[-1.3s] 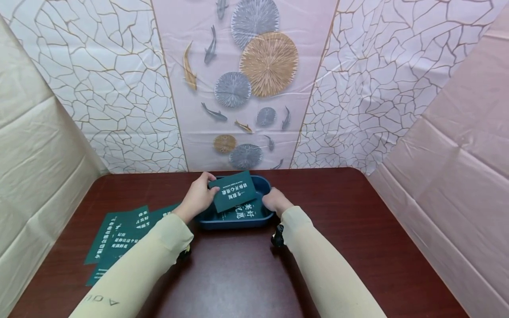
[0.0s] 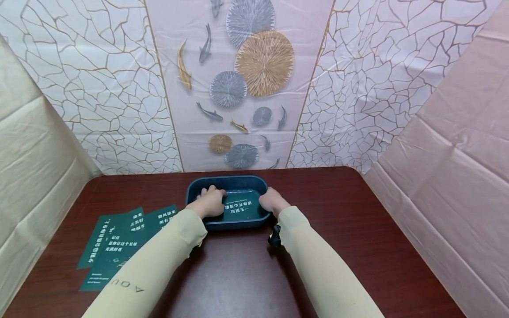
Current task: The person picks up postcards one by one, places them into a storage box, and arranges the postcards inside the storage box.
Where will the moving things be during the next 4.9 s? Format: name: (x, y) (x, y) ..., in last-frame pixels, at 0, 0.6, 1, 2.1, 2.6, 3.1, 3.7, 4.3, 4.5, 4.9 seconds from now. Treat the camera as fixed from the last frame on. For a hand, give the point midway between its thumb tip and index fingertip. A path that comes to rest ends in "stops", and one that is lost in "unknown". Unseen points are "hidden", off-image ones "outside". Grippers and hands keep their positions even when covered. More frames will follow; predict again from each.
green postcard with three lines of text: (161, 219) (161, 219) (161, 219) (161, 219) (161, 219) (161, 219) (155, 233) stops
left hand: (233, 199) (239, 206) (238, 208) (235, 206) (213, 192) (183, 202) (172, 217) (168, 220) stops

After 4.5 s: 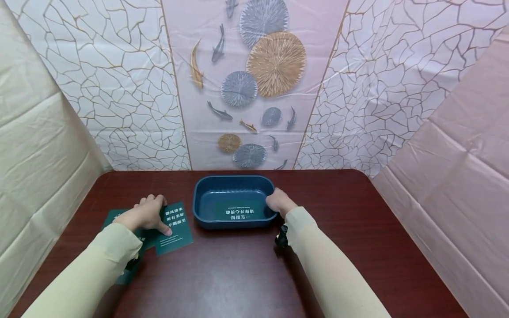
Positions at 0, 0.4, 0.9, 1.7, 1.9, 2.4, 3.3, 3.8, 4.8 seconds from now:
green postcard with three lines of text: (173, 228) (174, 229) (173, 227) (169, 213) (167, 206) (159, 184) (194, 177) (219, 186) (242, 204)
left hand: (177, 216) (177, 217) (176, 207) (164, 194) (159, 189) (145, 171) (178, 165) (207, 171) (234, 195)

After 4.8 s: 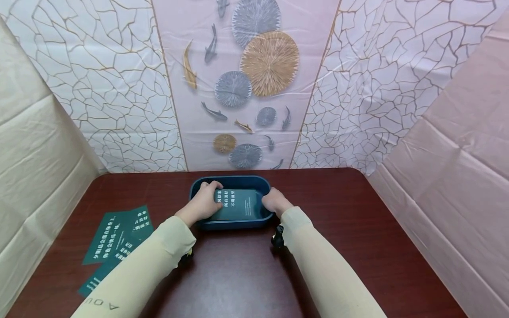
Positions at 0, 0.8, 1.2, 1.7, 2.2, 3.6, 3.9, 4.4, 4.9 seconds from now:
left hand: (230, 195) (231, 202) (232, 205) (232, 208) (231, 201) (131, 214) (122, 219) (120, 219) (124, 226)

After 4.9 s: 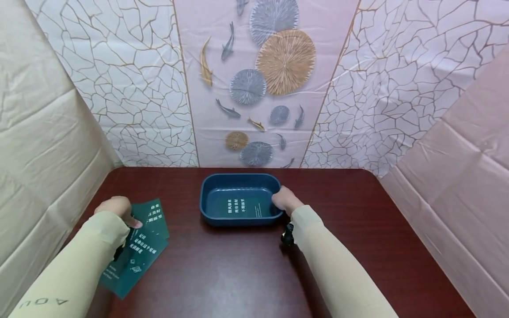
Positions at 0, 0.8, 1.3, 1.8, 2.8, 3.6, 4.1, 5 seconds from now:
green postcard with two long lines of text: (127, 230) (125, 227) (132, 222) (151, 205) (197, 166) (239, 189) (240, 197) (245, 203)

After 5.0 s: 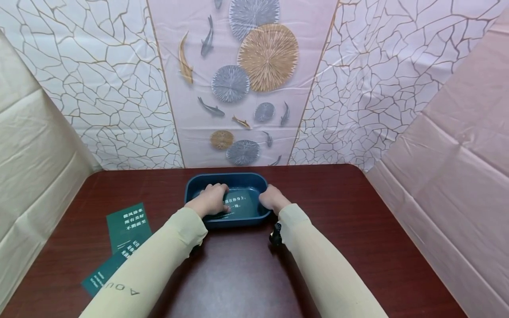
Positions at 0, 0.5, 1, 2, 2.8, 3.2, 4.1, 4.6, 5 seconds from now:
left hand: (236, 199) (237, 200) (237, 202) (236, 206) (235, 205) (226, 193) (149, 208) (130, 218) (131, 218)

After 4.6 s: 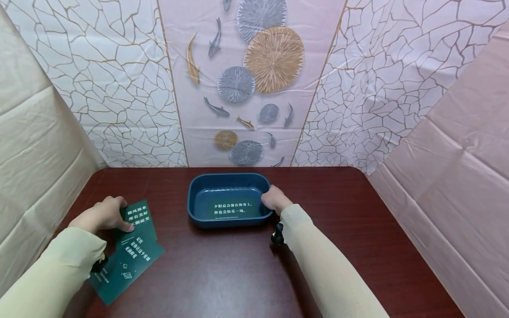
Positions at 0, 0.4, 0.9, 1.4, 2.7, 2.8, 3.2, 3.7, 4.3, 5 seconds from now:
green postcard with three lines of text: (135, 224) (136, 224) (137, 223) (137, 223) (140, 207) (142, 204) (142, 198) (156, 181) (182, 167) (228, 181)
left hand: (135, 215) (136, 215) (135, 213) (134, 215) (140, 198) (141, 193) (143, 183) (155, 169) (182, 159) (229, 173)

